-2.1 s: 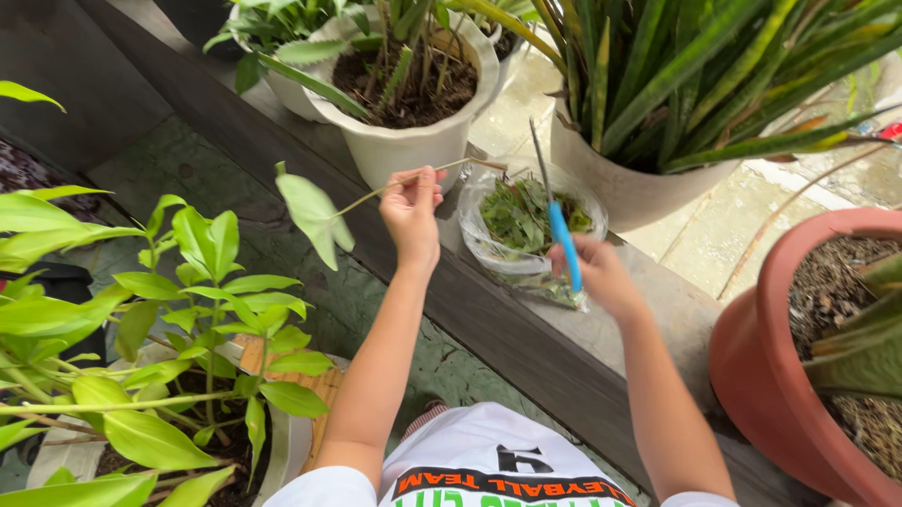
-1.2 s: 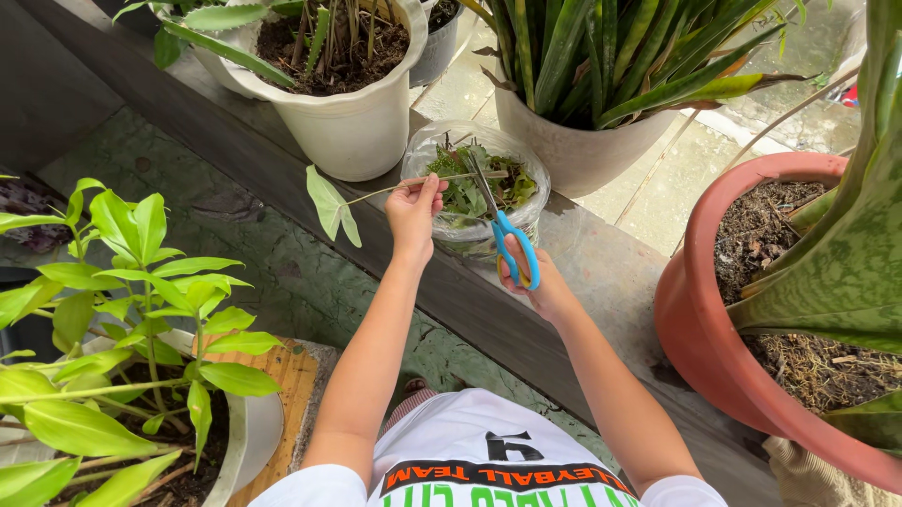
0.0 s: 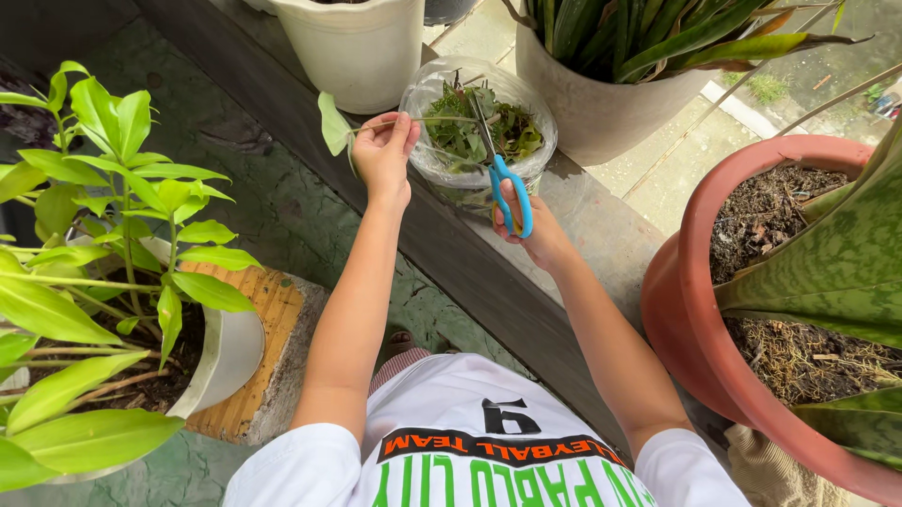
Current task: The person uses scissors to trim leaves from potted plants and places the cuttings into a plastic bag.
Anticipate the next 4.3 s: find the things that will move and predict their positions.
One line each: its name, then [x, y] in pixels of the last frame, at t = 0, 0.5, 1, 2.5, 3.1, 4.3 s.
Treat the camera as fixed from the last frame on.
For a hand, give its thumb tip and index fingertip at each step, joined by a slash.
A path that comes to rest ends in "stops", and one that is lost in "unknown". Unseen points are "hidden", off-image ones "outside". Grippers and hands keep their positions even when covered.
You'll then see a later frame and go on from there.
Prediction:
pale green arrowhead leaf with long stem: [337, 128] [322, 120] [371, 83] [329, 112] [365, 104] [381, 84]
left hand: [403, 115]/[396, 116] [389, 102]/[385, 105] [431, 96]/[427, 97] [388, 91]/[390, 98] [428, 103]/[426, 109] [390, 95]/[376, 91]
right hand: [506, 181]/[502, 219] [510, 172]/[493, 217] [488, 173]/[535, 209] [493, 192]/[488, 230] [501, 192]/[505, 229] [489, 213]/[479, 234]

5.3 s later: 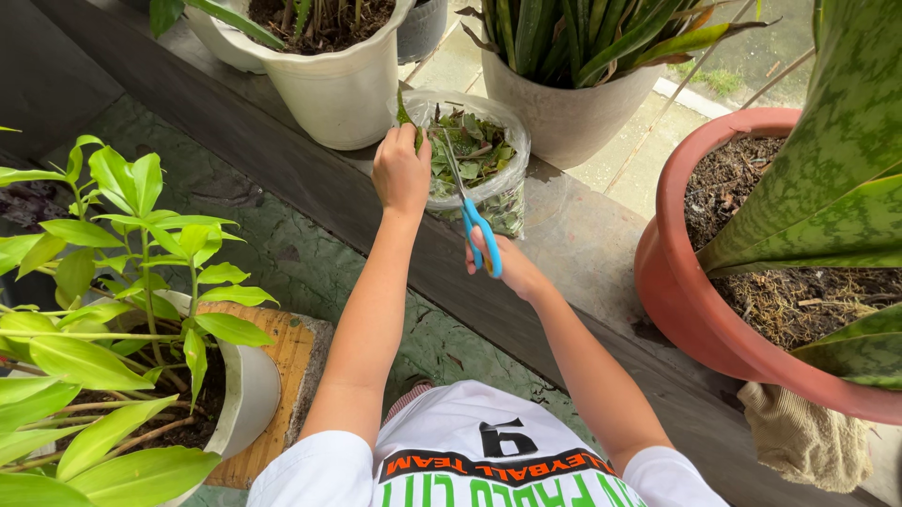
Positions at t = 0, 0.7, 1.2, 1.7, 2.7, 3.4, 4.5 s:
blue-handled scissors: [469, 210] [492, 182] [484, 191] [491, 197] [504, 182] [504, 179] [505, 218]
pale green arrowhead leaf with long stem: [406, 115] [407, 105] [434, 132] [430, 127] [430, 127] [427, 133] [414, 130]
left hand: [425, 135]/[416, 139] [415, 118]/[411, 122] [429, 129]/[428, 135] [423, 126]/[421, 122] [420, 122]/[425, 115] [422, 121]/[431, 116] [405, 122]/[413, 118]
right hand: [477, 224]/[470, 256] [502, 201]/[487, 234] [496, 208]/[485, 240] [507, 212]/[498, 245] [514, 200]/[506, 231] [512, 200]/[507, 231] [528, 217]/[526, 269]

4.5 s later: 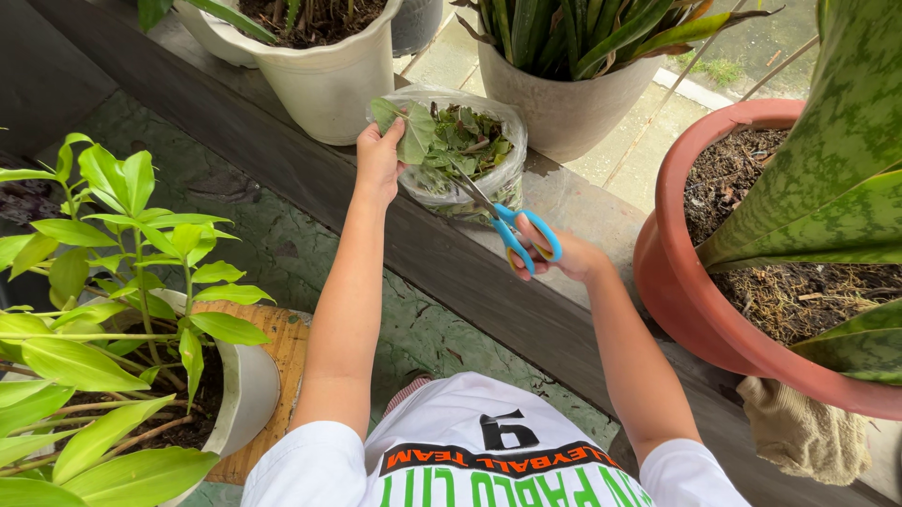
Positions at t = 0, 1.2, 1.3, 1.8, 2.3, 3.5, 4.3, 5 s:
blue-handled scissors: [500, 215] [485, 213] [479, 207] [491, 174] [481, 175] [477, 200] [478, 196] [480, 192]
pale green arrowhead leaf with long stem: [407, 128] [394, 129] [397, 132] [408, 125] [430, 135] [416, 129] [427, 131] [427, 140]
left hand: [398, 120]/[406, 116] [385, 132]/[379, 128] [388, 134]/[382, 130] [404, 135]/[395, 133] [429, 141]/[422, 137] [415, 136]/[408, 134] [414, 136]/[415, 132] [419, 137]/[415, 121]
right hand: [523, 214]/[522, 266] [503, 205]/[508, 256] [496, 199]/[501, 249] [513, 178]/[498, 230] [490, 186]/[492, 227] [492, 213]/[484, 247] [497, 207]/[488, 244] [502, 199]/[490, 245]

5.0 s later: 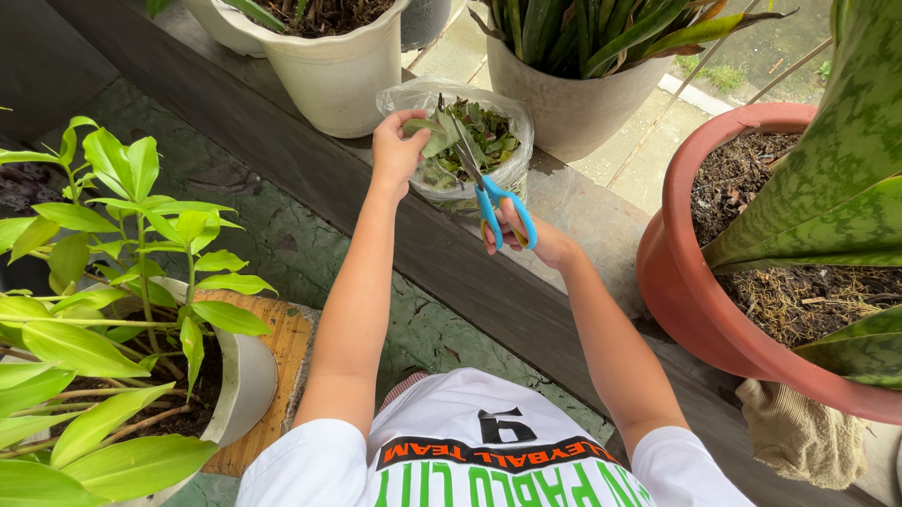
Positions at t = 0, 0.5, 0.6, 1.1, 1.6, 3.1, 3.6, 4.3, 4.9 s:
blue-handled scissors: [486, 187] [499, 179] [493, 187] [483, 187] [475, 201] [472, 202] [482, 188] [481, 192] [486, 157]
left hand: [427, 131]/[424, 115] [421, 127]/[413, 117] [417, 123]/[411, 119] [437, 134]/[429, 128] [420, 125]/[417, 125] [426, 130]/[425, 126] [430, 125]/[426, 123] [438, 128]/[437, 121] [388, 83]/[394, 113]
right hand: [508, 195]/[494, 241] [510, 198]/[501, 233] [508, 206]/[489, 239] [487, 204]/[491, 239] [487, 217]/[475, 248] [480, 227]/[475, 252] [485, 208]/[487, 240] [482, 207]/[488, 243] [482, 185]/[492, 208]

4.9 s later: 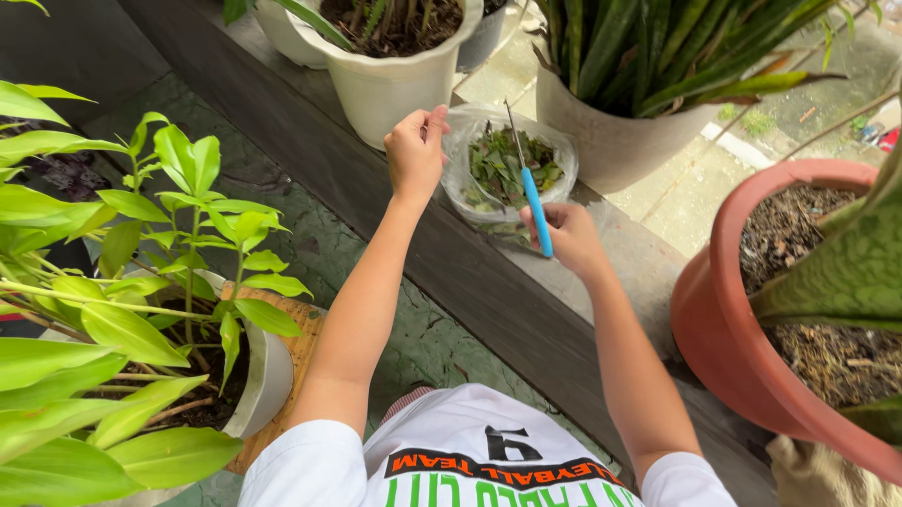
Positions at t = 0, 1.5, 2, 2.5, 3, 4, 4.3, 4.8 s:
blue-handled scissors: [528, 183] [430, 40] [427, 36] [427, 30] [428, 32] [421, 26] [429, 26] [436, 30]
left hand: [442, 105]/[443, 133] [364, 15]/[362, 14] [381, 20]/[377, 22] [377, 22]/[374, 24] [377, 20]/[375, 27] [380, 20]/[375, 20] [390, 14]/[377, 20] outside
right hand: [523, 211]/[529, 233] [442, 67]/[477, 62] [431, 60]/[481, 54] [433, 59]/[481, 41] [434, 46]/[473, 62] [437, 51]/[470, 28] [449, 52]/[474, 35] [448, 54]/[473, 31]

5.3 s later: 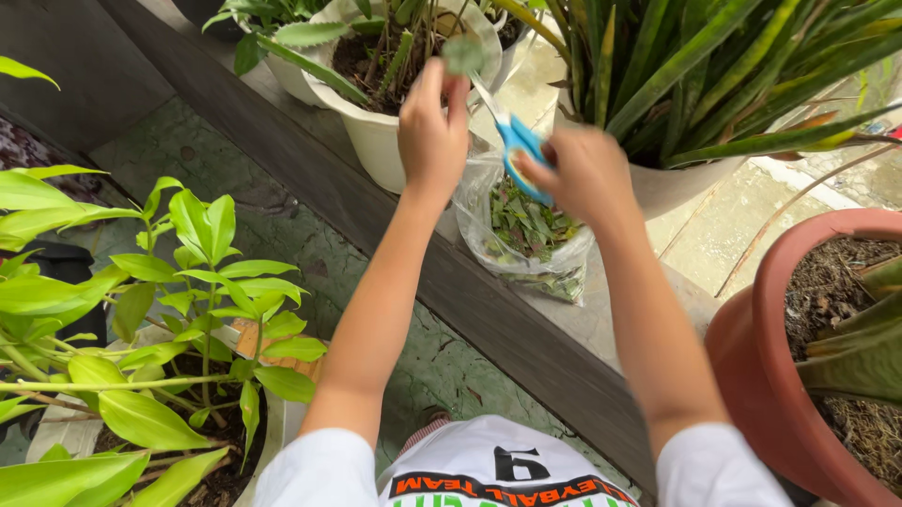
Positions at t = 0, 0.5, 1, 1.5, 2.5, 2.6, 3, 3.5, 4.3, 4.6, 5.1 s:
blue-handled scissors: [510, 132] [549, 280] [563, 272] [560, 295] [549, 291] [557, 284] [558, 303] [557, 298] [561, 296] [549, 275] [531, 170]
small dark green leaf with thin stem: [462, 56] [511, 172] [536, 217] [505, 215] [513, 228] [518, 228] [509, 220] hidden hidden hidden hidden
left hand: [466, 75]/[459, 80] [493, 180]/[490, 184] [521, 221]/[515, 220] [490, 213]/[483, 217] [514, 227]/[510, 234] [510, 229]/[504, 230] [497, 220]/[491, 225] [518, 227]/[510, 234] [511, 39]/outside [506, 40]/outside [441, 55]/[439, 54]
right hand: [519, 165]/[552, 171] [554, 319]/[554, 323] [563, 306]/[563, 320] [568, 322]/[560, 343] [551, 320]/[554, 335] [558, 316]/[561, 334] [564, 329]/[554, 350] [557, 321]/[560, 348] [562, 323]/[563, 349] [551, 303]/[551, 325] [527, 212]/[578, 208]

